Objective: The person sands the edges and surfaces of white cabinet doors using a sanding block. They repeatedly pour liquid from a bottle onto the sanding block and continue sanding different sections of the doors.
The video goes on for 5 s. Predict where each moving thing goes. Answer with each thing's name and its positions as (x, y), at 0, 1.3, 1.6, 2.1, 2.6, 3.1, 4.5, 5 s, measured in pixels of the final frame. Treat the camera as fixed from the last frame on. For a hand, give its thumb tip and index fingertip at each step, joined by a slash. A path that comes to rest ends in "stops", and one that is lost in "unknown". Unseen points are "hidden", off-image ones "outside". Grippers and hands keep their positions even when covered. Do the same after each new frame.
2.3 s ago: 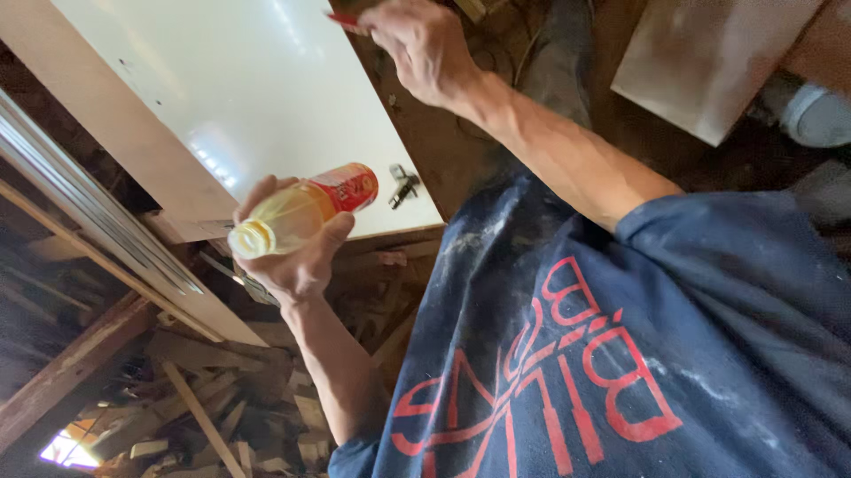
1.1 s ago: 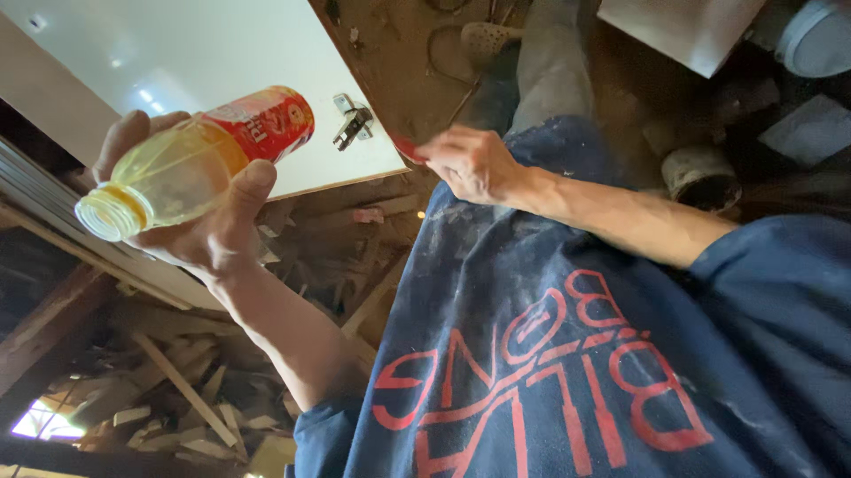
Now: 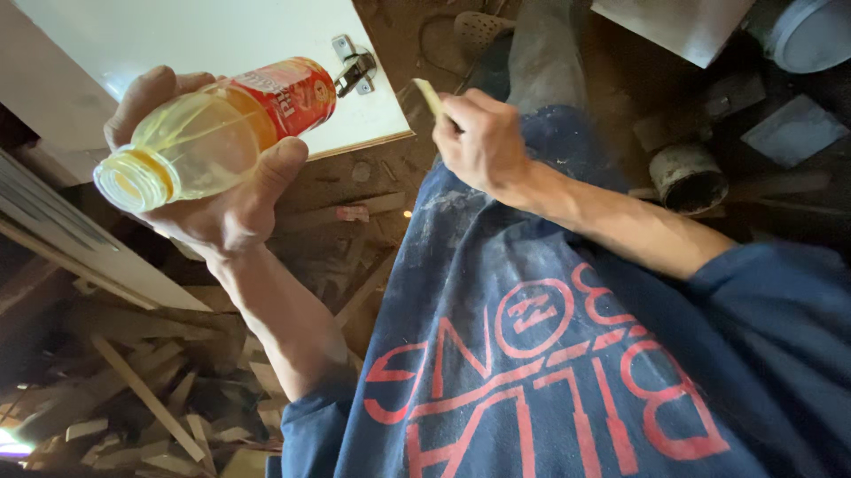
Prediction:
plastic bottle with red label: (219, 133) (200, 113) (182, 102) outside outside outside hidden hidden
red and yellow flat scraper: (429, 100) (442, 94) (424, 34) outside outside hidden hidden hidden
left hand: (296, 148)/(167, 90) (272, 127)/(141, 65) (253, 115)/(118, 47) outside outside unknown
right hand: (432, 113)/(435, 108) (460, 113)/(460, 111) (433, 49)/(447, 63) outside outside unknown

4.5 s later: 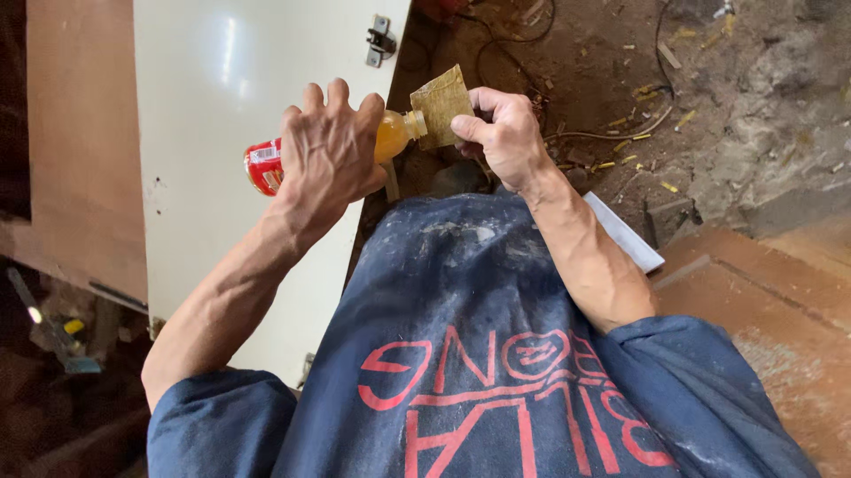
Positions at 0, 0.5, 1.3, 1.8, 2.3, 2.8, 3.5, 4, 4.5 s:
plastic bottle with red label: (332, 150) (349, 219) (438, 177) (442, 172) (340, 210) (348, 180) (360, 160) (370, 149) (366, 145)
red and yellow flat scraper: (443, 108) (438, 158) (484, 145) (483, 135) (412, 96) (404, 81) (415, 46) (414, 3) outside
left hand: (363, 162)/(360, 118) (387, 226)/(359, 182) (460, 206)/(434, 152) (468, 184)/(431, 144) (371, 223)/(296, 185) (383, 200)/(320, 150) (395, 184)/(341, 132) (406, 169)/(353, 121) (400, 165)/(347, 115)
right hand: (453, 117)/(446, 113) (451, 165)/(445, 166) (502, 152)/(493, 149) (495, 148)/(480, 138) (430, 91)/(430, 94) (421, 72)/(416, 83) (436, 36)/(431, 59) outside/(436, 10) outside

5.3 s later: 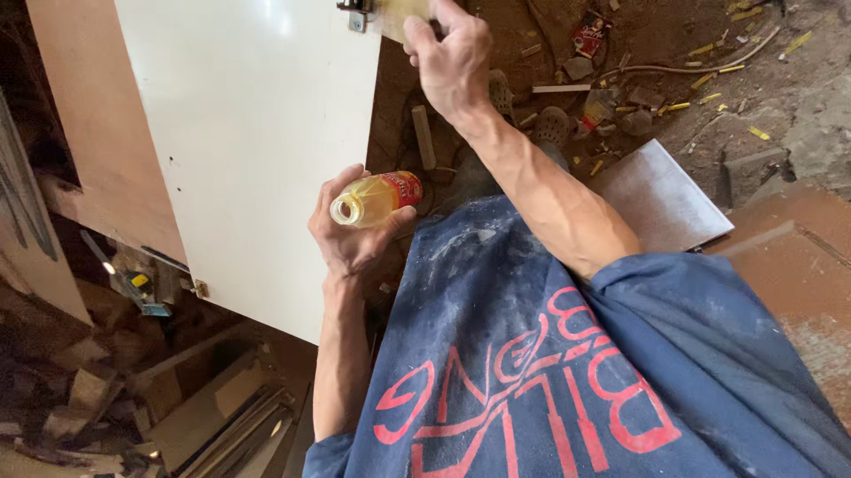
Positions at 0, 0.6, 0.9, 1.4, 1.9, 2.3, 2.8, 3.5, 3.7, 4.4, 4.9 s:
plastic bottle with red label: (376, 199) (376, 218) (383, 208) (421, 92) outside outside outside outside stops
red and yellow flat scraper: (403, 19) (419, 8) outside outside outside outside outside outside outside stops
white cabinet door with hinges: (253, 126) (253, 126) (253, 126) (253, 126) (253, 126) (253, 126) (253, 126) (253, 126) (253, 126) (253, 126) (294, 134)
left hand: (413, 207)/(360, 166) (411, 225)/(362, 192) (424, 218)/(377, 181) (480, 109)/(408, 39) outside outside outside outside outside (321, 191)/(347, 194) (320, 315)/(319, 339)
right hand: (424, 12)/(423, 36) (434, 30)/(423, 34) outside outside outside outside outside outside outside outside outside

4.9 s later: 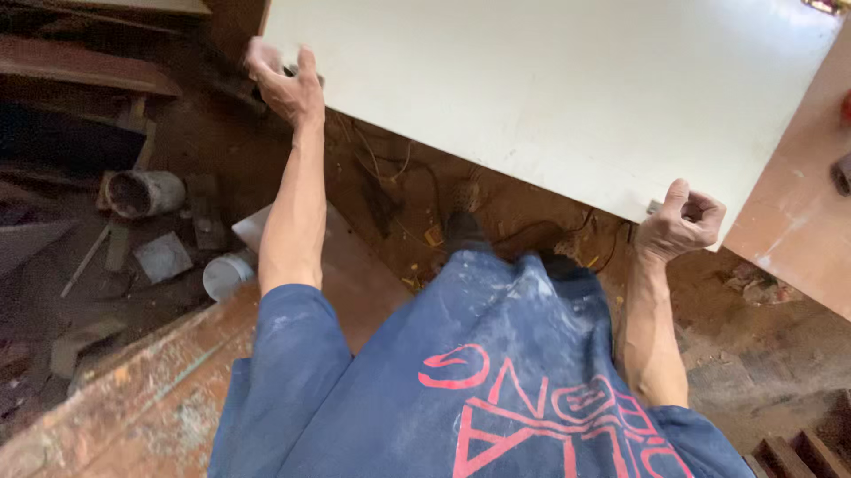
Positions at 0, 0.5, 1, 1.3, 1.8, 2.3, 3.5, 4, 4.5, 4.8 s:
white cabinet door with hinges: (545, 86) (515, 44) (524, 20) (512, 30) (504, 38) (495, 42) (525, 35) (604, 65) outside outside
left hand: (304, 46)/(260, 35) (311, 18)/(298, 54) outside/(253, 22) outside/(275, 19) (305, 37)/(295, 65) (279, 27)/(281, 66) (247, 40)/(282, 72) (460, 63)/(459, 97) outside/(810, 89) outside
right hand: (686, 180)/(690, 192) (688, 181)/(696, 196) (770, 156)/(773, 188) (743, 172)/(749, 196) (678, 185)/(691, 198) (782, 16)/outside outside unknown

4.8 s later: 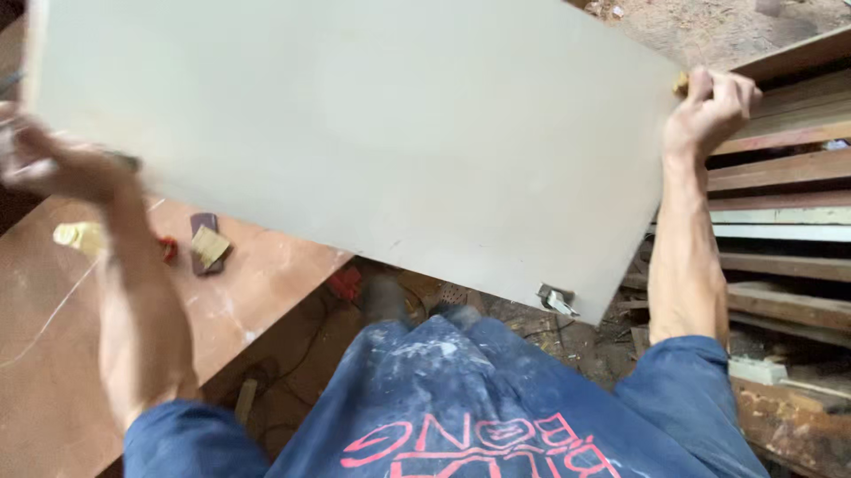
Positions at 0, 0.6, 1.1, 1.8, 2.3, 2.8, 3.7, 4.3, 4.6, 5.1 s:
white cabinet door with hinges: (366, 133) (486, 58) (490, 28) (437, 33) (434, 31) (464, 49) (482, 51) (480, 28) (471, 19) (471, 19)
left hand: (43, 131)/(91, 159) outside outside outside outside outside (381, 175)/(389, 177) (397, 160)/(405, 162) (405, 156)/(398, 152) (273, 264)/(258, 272)
right hand: (706, 71)/(698, 77) (706, 41)/(707, 42) (681, 21)/(685, 28) (635, 42)/(635, 49) (621, 55)/(623, 60) (618, 49)/(618, 49) (612, 50)/(624, 41) (592, 34)/(603, 26) (491, 62)/(489, 49) (314, 193)/(308, 187)

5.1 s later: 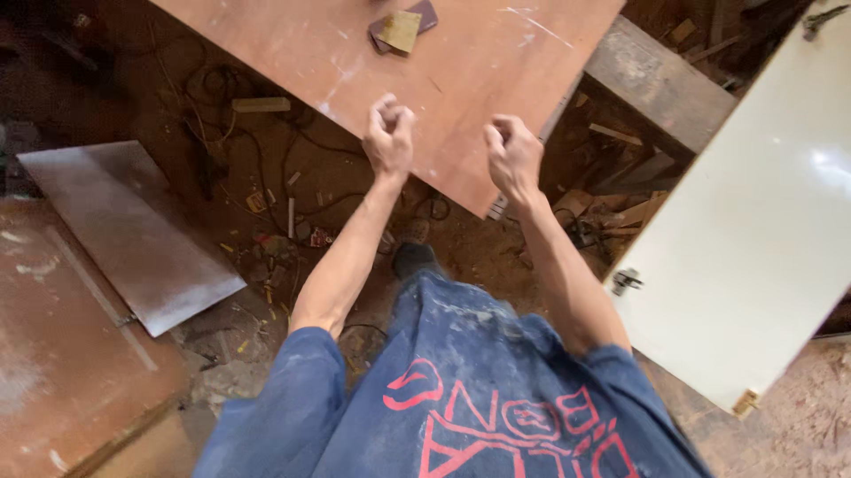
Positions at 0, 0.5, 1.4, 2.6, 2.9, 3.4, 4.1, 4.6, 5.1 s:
red and yellow flat scraper: (400, 31) (404, 27) (489, 68) outside outside outside outside outside outside
left hand: (406, 109)/(393, 95) (374, 82)/(361, 69) (434, 100)/(411, 69) (614, 261)/(618, 242) (709, 315)/(698, 290) (810, 334)/(799, 315) outside outside outside/(842, 160)
right hand: (493, 126)/(497, 116) (408, 37)/(427, 37) (487, 84)/(485, 83) outside outside outside outside outside outside

